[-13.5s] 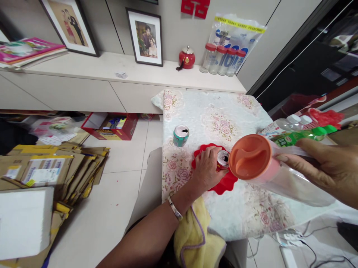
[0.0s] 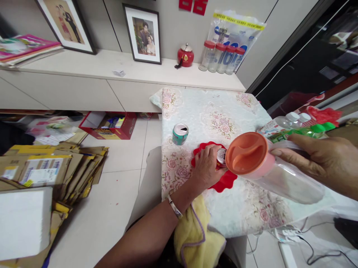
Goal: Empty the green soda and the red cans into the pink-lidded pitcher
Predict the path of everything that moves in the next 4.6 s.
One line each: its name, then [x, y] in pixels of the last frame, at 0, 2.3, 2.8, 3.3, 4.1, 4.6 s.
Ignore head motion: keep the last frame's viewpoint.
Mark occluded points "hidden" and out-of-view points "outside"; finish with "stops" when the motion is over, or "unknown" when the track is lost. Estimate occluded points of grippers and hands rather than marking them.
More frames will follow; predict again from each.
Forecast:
clear pitcher with pink lid: hidden hidden hidden [268, 168] [269, 168] [269, 149]

